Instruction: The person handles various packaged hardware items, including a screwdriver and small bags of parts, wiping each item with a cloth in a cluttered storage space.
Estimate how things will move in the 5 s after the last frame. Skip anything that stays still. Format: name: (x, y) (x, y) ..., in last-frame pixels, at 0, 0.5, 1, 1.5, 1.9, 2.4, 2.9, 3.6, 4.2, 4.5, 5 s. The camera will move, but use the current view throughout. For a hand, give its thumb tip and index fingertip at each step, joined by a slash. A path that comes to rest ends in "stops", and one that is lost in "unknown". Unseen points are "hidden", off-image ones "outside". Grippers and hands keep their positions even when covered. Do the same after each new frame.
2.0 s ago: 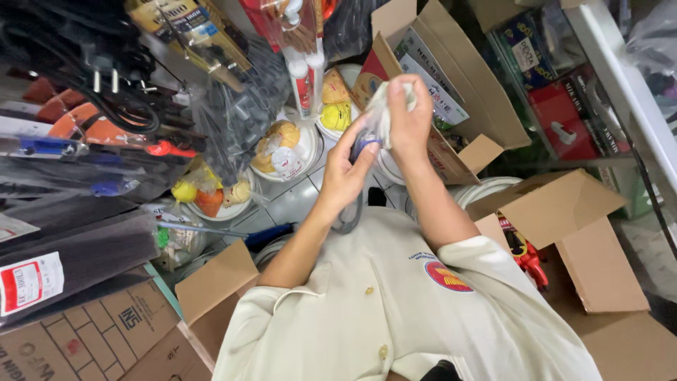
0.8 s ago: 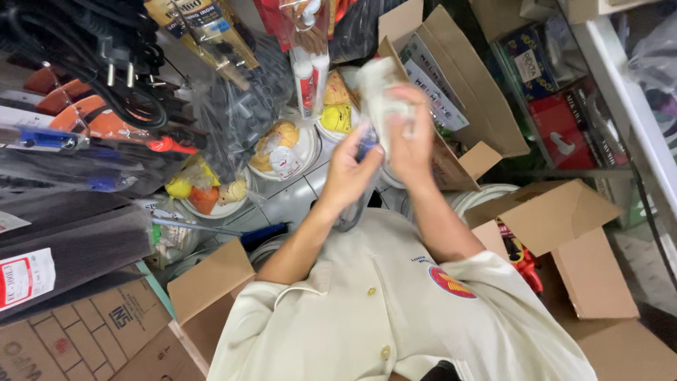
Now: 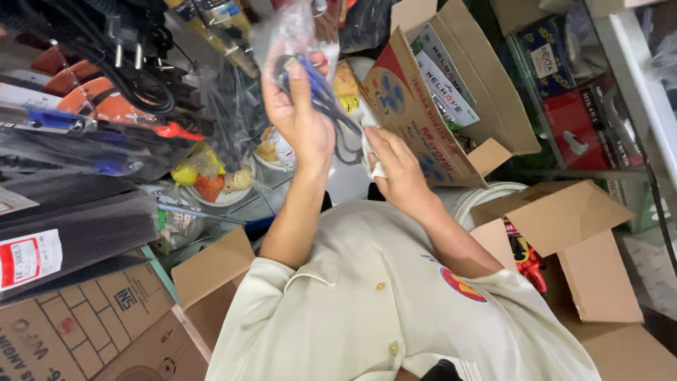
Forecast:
white wiping cloth: (371, 153) (352, 139) (370, 151) (366, 122) (325, 88) (402, 143) (402, 136) (405, 141) stops
bagged black cable with blue plugs: (309, 85) (289, 85) (331, 96) (323, 97) (302, 86) (357, 125) (367, 133) (373, 132) stops
left hand: (295, 68)/(283, 45) (278, 72)/(260, 54) (316, 81)/(304, 51) (302, 80)/(317, 58) (317, 88)/(342, 66) (346, 108)/(361, 98) (359, 119)/(370, 111) (357, 116)/(367, 112) (364, 120)/(370, 119) stops
right hand: (373, 157)/(368, 129) (355, 167)/(346, 144) (355, 152)/(358, 116) (370, 161)/(360, 132) (348, 139)/(342, 100) (401, 119)/(403, 103) (382, 115)/(386, 111) (384, 119)/(394, 116) (385, 124)/(386, 115) stops

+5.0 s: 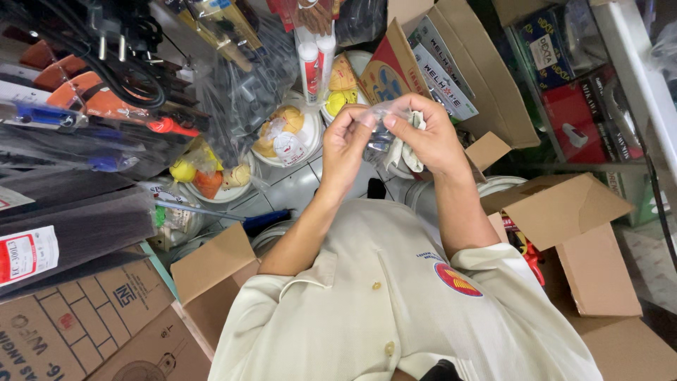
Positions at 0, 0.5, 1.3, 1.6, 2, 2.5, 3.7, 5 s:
white wiping cloth: (406, 146) (401, 145) (315, 183) (242, 181) (191, 171) (172, 149) (260, 169) (512, 75)
bagged black cable with blue plugs: (379, 135) (369, 131) (286, 181) (215, 159) (151, 126) (139, 92) (124, 127) hidden
left hand: (370, 118)/(374, 121) (361, 122)/(363, 122) (278, 178)/(276, 175) (184, 169)/(183, 171) (119, 128)/(117, 125) (105, 86)/(110, 82) (240, 183)/(242, 145) (476, 83)/(479, 69)
right hand: (388, 121)/(389, 119) (377, 132)/(373, 115) (290, 174)/(290, 170) (232, 174)/(215, 141) (175, 173)/(118, 135) (158, 143)/(94, 103) (249, 158)/(244, 151) (512, 69)/(516, 58)

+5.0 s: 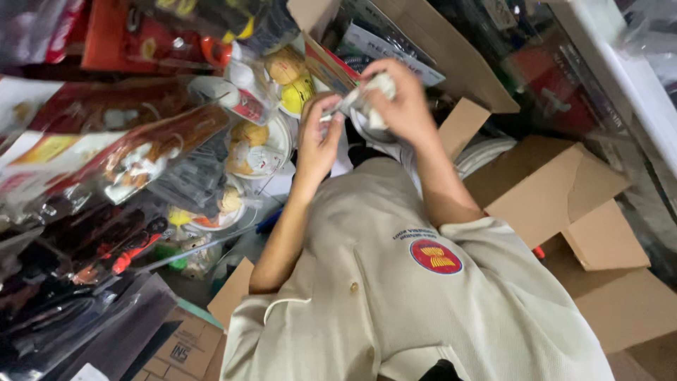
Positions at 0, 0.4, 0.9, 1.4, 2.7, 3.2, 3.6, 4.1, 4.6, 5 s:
white wiping cloth: (372, 95) (430, 74) hidden hidden (310, 31) (354, 67) (364, 54) (364, 53) (324, 40) (332, 54)
red gas lighter in red blister pack: hidden (363, 84) (350, 79) (356, 80) (320, 127) (312, 119) (323, 134) (325, 133) (327, 127) (328, 124)
left hand: (340, 116)/(338, 100) (346, 85)/(346, 68) (341, 84)/(339, 71) (336, 97)/(334, 83) (302, 101)/(322, 73) (297, 98)/(323, 70) (307, 104)/(354, 92) (309, 99)/(356, 91) (312, 96)/(337, 78) (319, 92)/(344, 83)
right hand: (369, 90)/(368, 78) (426, 70)/(419, 60) (376, 111)/(383, 104) (388, 106)/(386, 105) (307, 85)/(288, 56) (369, 79)/(363, 54) (339, 24)/(344, 25) (346, 19)/(352, 35) (321, 83)/(308, 37) (331, 53)/(326, 22)

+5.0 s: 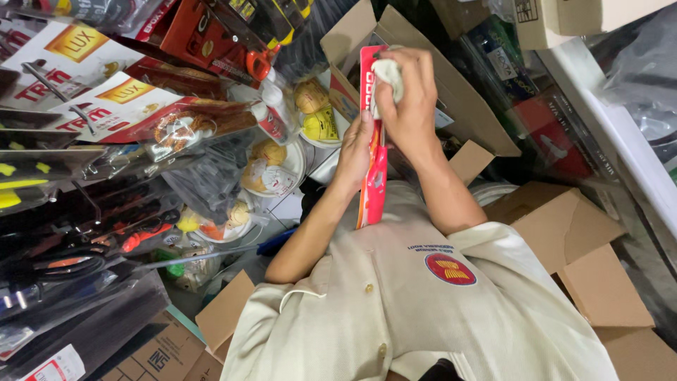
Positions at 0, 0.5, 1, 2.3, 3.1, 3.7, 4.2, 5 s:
white wiping cloth: (386, 83) (379, 103) (378, 145) (368, 140) (422, 167) (388, 167) (388, 168) (362, 108)
red gas lighter in red blister pack: (373, 140) (364, 138) (352, 133) (343, 106) (342, 122) (334, 121) (366, 138) (359, 131)
left hand: (365, 115)/(387, 111) (351, 111)/(369, 100) (328, 108)/(355, 91) (314, 83)/(342, 67) (304, 96)/(330, 83) (291, 111)/(313, 91) (352, 96)/(332, 92) (326, 101)/(356, 89)
right hand: (385, 82)/(386, 57) (367, 106)/(379, 83) (365, 151)/(376, 130) (372, 167)/(364, 143) (424, 169)/(413, 150) (388, 188)/(383, 166) (385, 179)/(383, 146) (359, 137)/(355, 111)

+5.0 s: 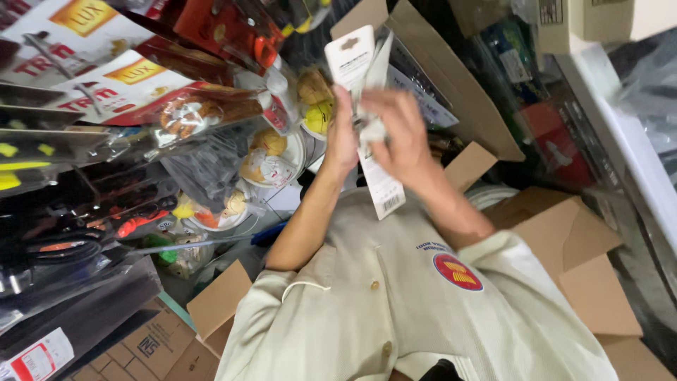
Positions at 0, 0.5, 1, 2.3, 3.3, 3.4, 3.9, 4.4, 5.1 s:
white wiping cloth: (374, 101) (386, 158) (381, 190) (355, 248) (223, 202) (218, 195) (214, 183) (208, 184) (268, 220)
red gas lighter in red blister pack: (365, 125) (357, 116) (335, 185) (286, 289) (76, 249) (68, 238) (76, 208) (73, 179) outside
left hand: (334, 91)/(365, 81) (379, 102)/(341, 66) (332, 170)/(352, 151) (309, 246)/(306, 222) (143, 186)/(73, 178) (140, 178)/(62, 170) (138, 151)/(61, 139) (133, 151)/(62, 139) (270, 220)/(246, 191)
right hand: (368, 130)/(368, 103) (368, 174)/(377, 131) (364, 209)/(352, 195) (339, 243)/(337, 238) (212, 210)/(147, 182) (205, 203)/(137, 170) (196, 189)/(127, 149) (202, 184)/(150, 150) (267, 219)/(256, 207)

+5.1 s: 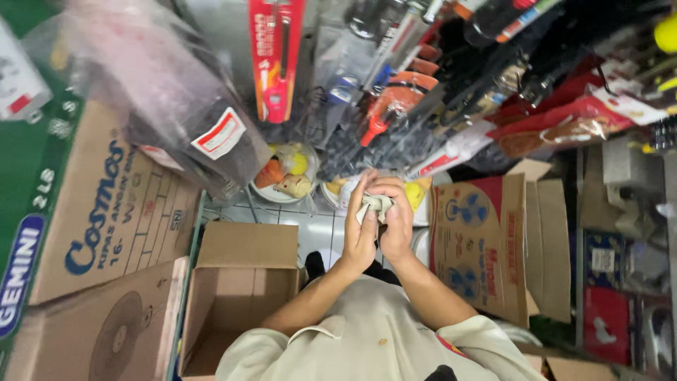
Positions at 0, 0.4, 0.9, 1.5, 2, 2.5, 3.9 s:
white wiping cloth: (374, 207) (418, 207) (525, 226) (542, 235) hidden hidden (533, 248)
green gas lighter in red blister pack: hidden hidden hidden (541, 210) (474, 201) (461, 199) (538, 198)
left hand: (373, 209)/(367, 176) (409, 211)/(420, 177) (521, 227)/(533, 204) (539, 207)/(547, 197) (543, 200)/(550, 189) (535, 200)/(540, 189) (526, 200)/(529, 183)
right hand: (393, 206)/(374, 191) (414, 206)/(422, 176) (517, 219)/(520, 216) (535, 232)/(540, 218) (467, 234)/(465, 230) (458, 230)/(455, 230) (522, 242)/(522, 234)

